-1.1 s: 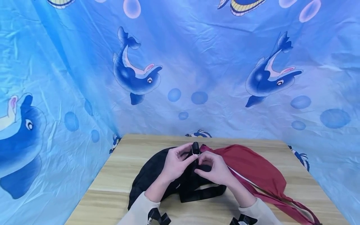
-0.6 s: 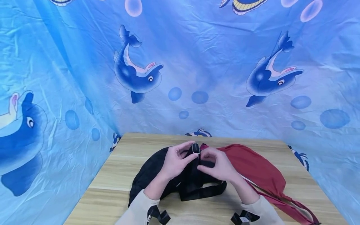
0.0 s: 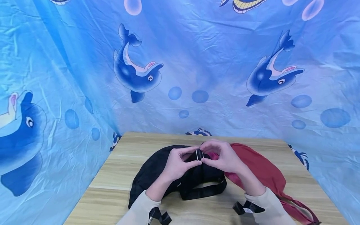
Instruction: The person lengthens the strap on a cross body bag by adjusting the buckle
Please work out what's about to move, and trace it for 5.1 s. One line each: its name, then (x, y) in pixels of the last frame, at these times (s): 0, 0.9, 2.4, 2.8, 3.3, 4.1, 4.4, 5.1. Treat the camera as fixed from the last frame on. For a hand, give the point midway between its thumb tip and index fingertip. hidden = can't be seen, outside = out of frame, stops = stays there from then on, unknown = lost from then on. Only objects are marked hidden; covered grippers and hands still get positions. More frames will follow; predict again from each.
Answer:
left hand: (198, 156) (197, 155) (190, 147) (191, 147) (193, 148) (195, 151) (196, 153) (196, 158)
right hand: (198, 157) (194, 151) (189, 163) (193, 166) (194, 163) (198, 163) (197, 155) (196, 159)

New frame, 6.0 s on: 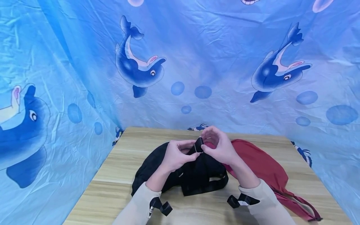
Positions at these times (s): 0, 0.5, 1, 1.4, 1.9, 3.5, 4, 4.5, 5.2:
black crossbody bag: (178, 167) (178, 168) (178, 168) (179, 168) (179, 169) (176, 166) (172, 164) stops
left hand: (195, 149) (195, 150) (192, 146) (194, 147) (189, 143) unknown
right hand: (198, 142) (197, 138) (193, 154) (198, 156) (199, 155) (204, 150) (228, 160) (240, 193) (241, 202)

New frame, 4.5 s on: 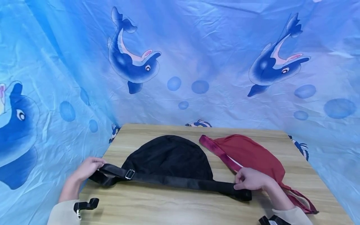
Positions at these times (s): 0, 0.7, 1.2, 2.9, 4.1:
red crossbody bag: (251, 157) (251, 157) (251, 157) (234, 155) (224, 153)
left hand: (99, 165) (101, 175) unknown
right hand: (237, 189) (238, 198) (235, 171) (251, 161) (235, 143)

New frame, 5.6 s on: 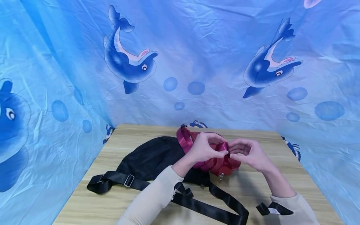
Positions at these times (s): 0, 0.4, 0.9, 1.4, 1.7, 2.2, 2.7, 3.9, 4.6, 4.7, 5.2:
left hand: (225, 148) (224, 148) (229, 153) (228, 150) (227, 146) (225, 145) (226, 146) (220, 140) (222, 142) (220, 141) (219, 140)
right hand: (228, 152) (227, 152) (230, 154) (233, 149) (231, 142) (233, 134) (231, 132) (223, 153) (222, 156) stops

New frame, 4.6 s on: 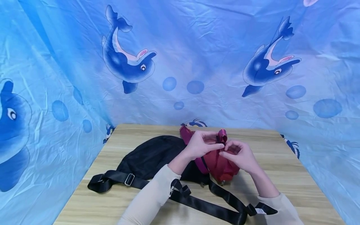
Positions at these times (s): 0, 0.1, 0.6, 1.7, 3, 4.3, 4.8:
red crossbody bag: (217, 159) (217, 160) (218, 161) (219, 163) (220, 163) (222, 165) (224, 164)
left hand: (220, 140) (218, 139) (217, 139) (221, 151) (220, 149) (218, 142) (215, 139)
right hand: (221, 154) (220, 156) (221, 156) (228, 150) (225, 138) (220, 155) (224, 157)

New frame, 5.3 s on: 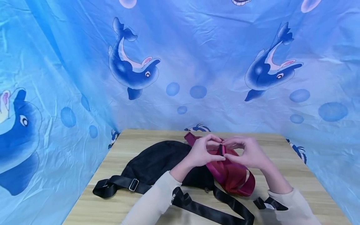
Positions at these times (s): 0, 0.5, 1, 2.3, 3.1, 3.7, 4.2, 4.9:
left hand: (221, 151) (222, 151) (222, 150) (221, 145) (225, 144) (223, 143) (223, 143) (222, 139)
right hand: (222, 152) (224, 146) (225, 138) (229, 157) (232, 157) (229, 160) (228, 161) (232, 152)

